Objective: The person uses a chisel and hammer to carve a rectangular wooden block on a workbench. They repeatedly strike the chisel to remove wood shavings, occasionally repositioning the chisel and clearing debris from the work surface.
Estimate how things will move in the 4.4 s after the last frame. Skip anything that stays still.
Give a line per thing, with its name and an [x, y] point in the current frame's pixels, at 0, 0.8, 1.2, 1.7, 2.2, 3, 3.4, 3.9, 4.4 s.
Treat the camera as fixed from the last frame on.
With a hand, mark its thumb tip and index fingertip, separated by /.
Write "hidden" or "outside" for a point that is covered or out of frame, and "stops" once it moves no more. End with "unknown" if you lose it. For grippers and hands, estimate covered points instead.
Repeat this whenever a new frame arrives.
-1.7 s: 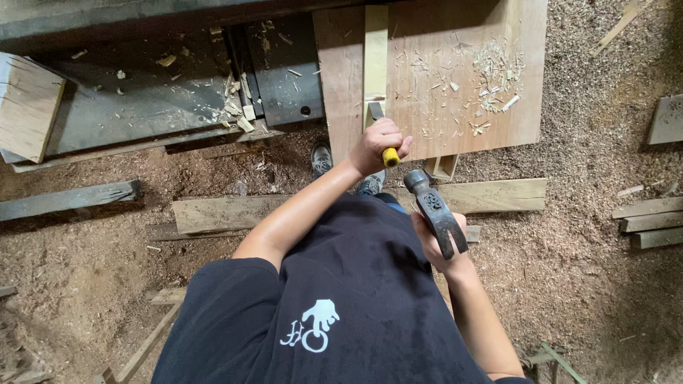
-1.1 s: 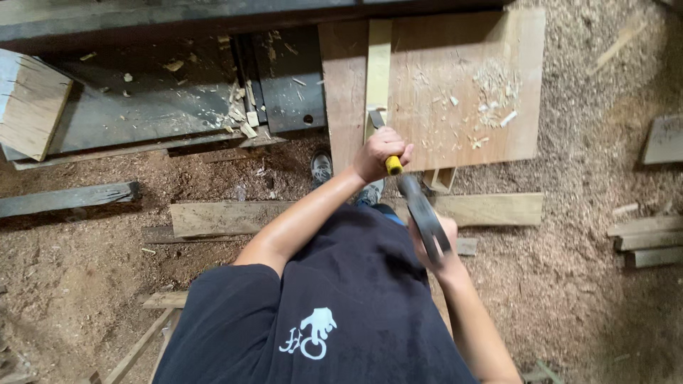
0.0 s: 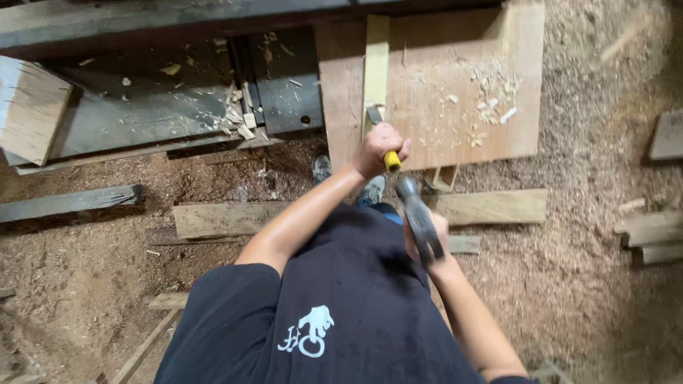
yellow-handled chisel: [383, 139] [380, 136] [377, 136] [375, 140] [369, 138] [371, 136] [373, 137] [375, 136] [373, 128]
claw hammer: [419, 219] [411, 202] [420, 207] [416, 196] [426, 180] [428, 203] [423, 209] [417, 208] [396, 193]
left hand: [408, 144]/[391, 154] [408, 142]/[391, 152] [402, 141]/[387, 151] [401, 151]/[393, 154] [394, 152]/[377, 159] [396, 140]/[380, 151] [398, 142]/[383, 152] [399, 133]/[383, 145] [399, 136]/[382, 146]
right hand: [402, 214]/[406, 215] [399, 208]/[401, 205] [404, 203]/[405, 195] [403, 203]/[403, 204] [413, 190]/[412, 191] [412, 205]/[411, 198] [408, 213]/[410, 208] [409, 213]/[407, 198] [395, 208]/[400, 203]

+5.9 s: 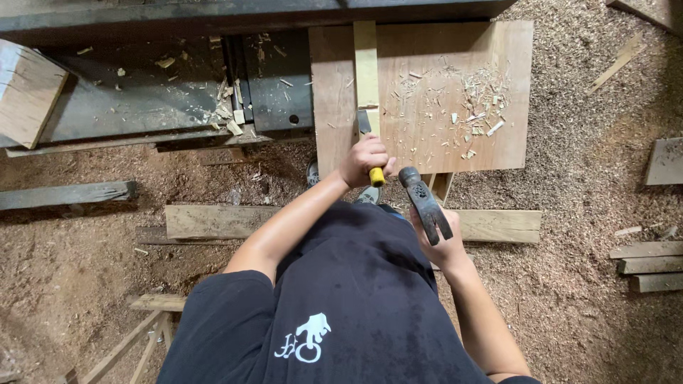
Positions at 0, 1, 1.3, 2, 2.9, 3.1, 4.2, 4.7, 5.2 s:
yellow-handled chisel: [370, 148] [371, 148] [370, 144] [373, 139] [371, 150] [370, 146] [383, 140] [375, 154] [378, 148]
claw hammer: [426, 204] [403, 211] [413, 205] [410, 210] [420, 207] [403, 212] [419, 212] [411, 202] [417, 202]
left hand: [394, 161]/[377, 167] [394, 164]/[377, 171] [395, 161]/[379, 167] [396, 152]/[380, 158] [396, 162]/[379, 169] [393, 156]/[376, 165] [408, 149]/[391, 156] [399, 176]/[395, 174] [402, 163]/[390, 167]
right hand: [411, 211]/[413, 211] [398, 221]/[395, 213] [404, 216]/[404, 207] [404, 217]/[403, 211] [408, 217]/[410, 211] [397, 224]/[399, 215] [408, 217]/[409, 208] [400, 212]/[403, 204] [406, 210]/[408, 206]

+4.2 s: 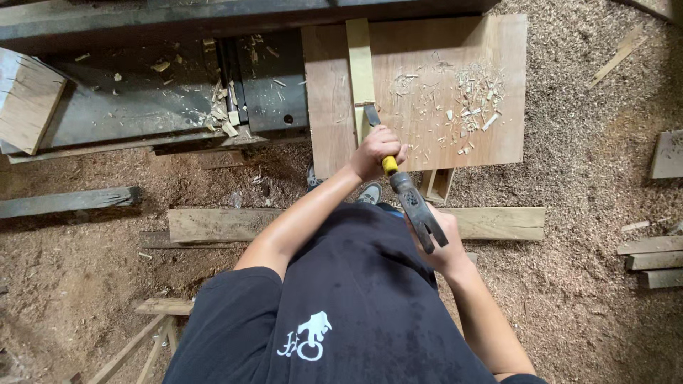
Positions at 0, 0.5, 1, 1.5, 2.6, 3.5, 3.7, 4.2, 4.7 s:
yellow-handled chisel: [381, 140] [373, 153] [377, 147] [372, 141] [375, 151] [359, 147] [362, 147] [369, 146] [369, 142]
claw hammer: [418, 211] [410, 201] [416, 201] [406, 187] [421, 202] [387, 207] [387, 207] [400, 204] [393, 214]
left hand: [406, 148]/[390, 156] [398, 175]/[394, 174] [401, 162]/[389, 167] [401, 156]/[392, 160] [393, 177]/[388, 174] [384, 157]/[369, 167] [387, 160]/[370, 170] [394, 166]/[381, 171] [391, 148]/[377, 158]
right hand: [407, 216]/[408, 207] [399, 212]/[402, 203] [404, 209]/[407, 204] [397, 202]/[400, 200] [408, 209]/[410, 210] [386, 218]/[391, 212] [392, 223]/[392, 215] [394, 216]/[394, 210] [388, 221]/[393, 215]

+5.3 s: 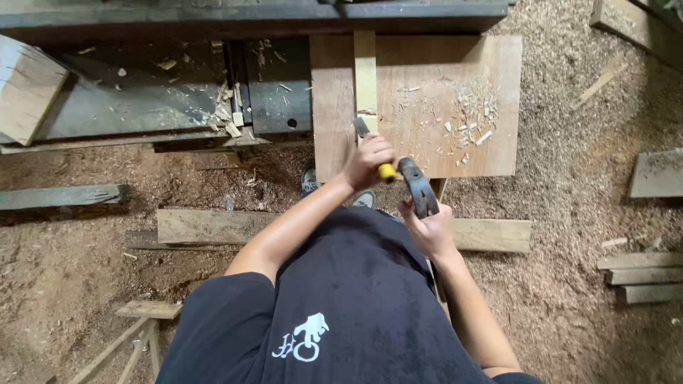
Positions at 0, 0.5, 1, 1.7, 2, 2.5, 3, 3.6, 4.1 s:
yellow-handled chisel: [374, 149] [385, 144] [401, 180] [405, 188] [407, 182] [401, 175] [401, 166] [387, 142] [371, 137]
claw hammer: [419, 188] [416, 158] [450, 181] [465, 194] [467, 189] [459, 183] [453, 167] [439, 175] [433, 181]
pale notched wooden block: [366, 92] [366, 92] [324, 102] [347, 109] [351, 94] [356, 98] [343, 106] stops
left hand: [397, 161]/[390, 163] [407, 171]/[415, 161] [345, 143]/[320, 125] [369, 137]/[339, 115] [360, 129]/[331, 102] [367, 128]/[346, 101] [382, 153]/[379, 141] [417, 158]/[396, 162] [399, 143]/[382, 154]
right hand: [399, 202]/[406, 202] [398, 173]/[406, 163] [424, 195]/[428, 204] [432, 206]/[446, 210] [432, 202]/[444, 207] [429, 196]/[436, 204] [425, 181]/[431, 186] [415, 179]/[426, 176] [413, 188]/[424, 180]

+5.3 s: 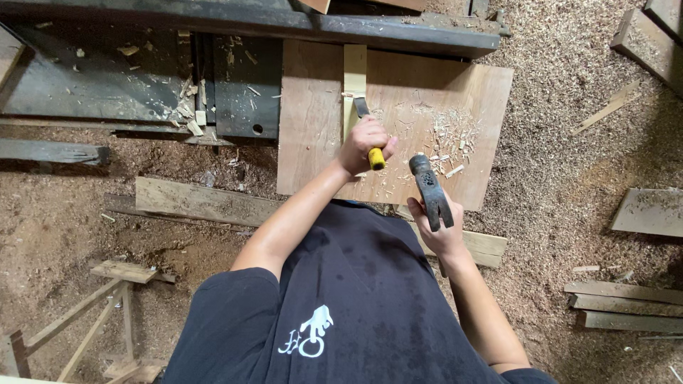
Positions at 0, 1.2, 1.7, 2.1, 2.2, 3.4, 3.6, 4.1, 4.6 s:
yellow-handled chisel: [368, 133] [378, 154] [370, 138] [372, 136] [373, 138] [375, 139] [373, 135] [369, 133] [372, 149]
claw hammer: [431, 192] [408, 203] [406, 202] [414, 206] [414, 211] [407, 204] [411, 202] [398, 195] [413, 211]
left hand: [395, 139]/[379, 151] [391, 184]/[390, 184] [400, 154]/[382, 162] [399, 144]/[382, 153] [399, 142]/[381, 152] [402, 153]/[384, 162] [401, 141]/[383, 153] [396, 137]/[382, 149] [399, 165]/[383, 171]
right hand: [411, 201]/[422, 195] [401, 213]/[401, 208] [397, 213]/[404, 211] [402, 220]/[404, 212] [400, 217]/[402, 210] [396, 216]/[400, 211] [398, 214]/[403, 210] [394, 211]/[396, 204] [402, 222]/[404, 218]

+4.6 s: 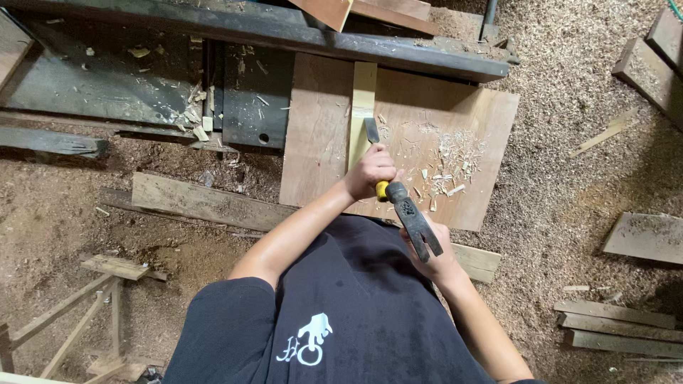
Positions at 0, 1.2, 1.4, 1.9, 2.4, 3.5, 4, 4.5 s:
claw hammer: [414, 221] [419, 228] [406, 220] [411, 217] [409, 223] [392, 224] [396, 226] [408, 226]
left hand: [402, 175]/[386, 181] [401, 150]/[385, 162] [398, 161]/[383, 170] [392, 172]/[376, 178] [399, 164]/[382, 173] [400, 153]/[384, 163] [400, 152]/[385, 161] [394, 188]/[390, 186]
right hand: [403, 232]/[405, 227] [401, 223]/[401, 215] [399, 229]/[399, 219] [402, 229]/[404, 221] [399, 236]/[404, 227] [392, 235]/[390, 226] [395, 231]/[393, 215] [404, 236]/[405, 230]

